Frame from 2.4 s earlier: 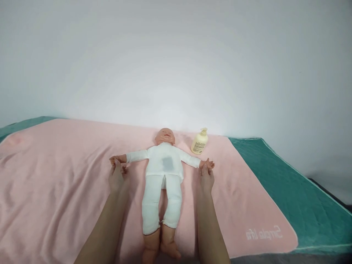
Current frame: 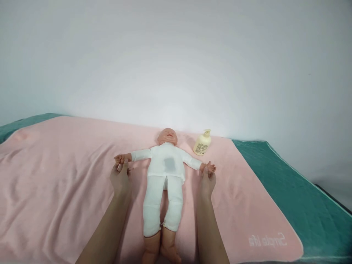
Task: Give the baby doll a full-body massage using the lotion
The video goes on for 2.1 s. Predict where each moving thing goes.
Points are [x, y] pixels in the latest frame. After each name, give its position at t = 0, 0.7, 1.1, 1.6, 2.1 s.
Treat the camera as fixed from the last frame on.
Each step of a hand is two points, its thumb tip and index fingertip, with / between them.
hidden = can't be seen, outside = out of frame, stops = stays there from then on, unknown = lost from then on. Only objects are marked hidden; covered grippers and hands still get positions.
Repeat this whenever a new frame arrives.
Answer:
left hand: [128, 159]/[127, 160] [161, 171]/[165, 165] [162, 172]/[165, 165] [122, 161]/[125, 161] [133, 159]/[131, 159]
right hand: [206, 165]/[207, 165] [176, 172]/[174, 164] [176, 173]/[173, 165] [209, 167]/[211, 165] [202, 166]/[208, 162]

